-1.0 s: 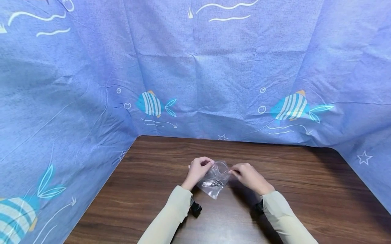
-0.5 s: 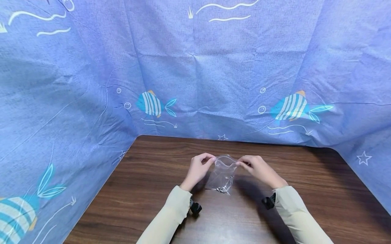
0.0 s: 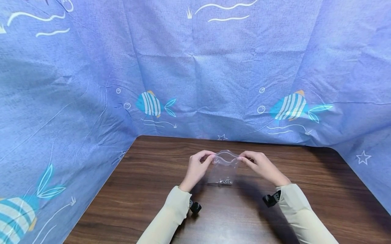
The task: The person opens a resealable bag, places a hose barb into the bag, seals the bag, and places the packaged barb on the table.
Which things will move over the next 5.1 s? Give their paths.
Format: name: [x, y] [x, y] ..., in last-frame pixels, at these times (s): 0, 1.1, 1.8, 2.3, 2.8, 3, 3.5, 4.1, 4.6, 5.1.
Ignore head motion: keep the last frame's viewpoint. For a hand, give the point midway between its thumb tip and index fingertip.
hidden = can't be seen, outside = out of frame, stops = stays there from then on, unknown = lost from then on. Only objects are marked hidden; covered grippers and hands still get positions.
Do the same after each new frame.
left hand: [215, 156] [214, 161] [216, 162] [216, 162] [218, 162] [219, 162] [219, 163] [221, 164] stops
right hand: [240, 161] [237, 165] [234, 164] [234, 166] [233, 165] [232, 165] [232, 166] [231, 167] [230, 166] [227, 167]

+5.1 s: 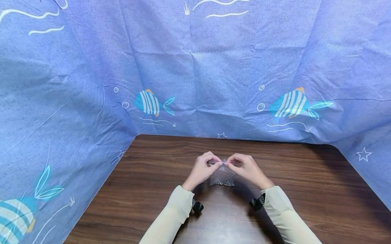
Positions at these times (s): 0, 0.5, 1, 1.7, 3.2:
left hand: [222, 164] [222, 164] [219, 162] [220, 163] [219, 155]
right hand: [227, 166] [227, 166] [230, 163] [239, 166] [239, 158]

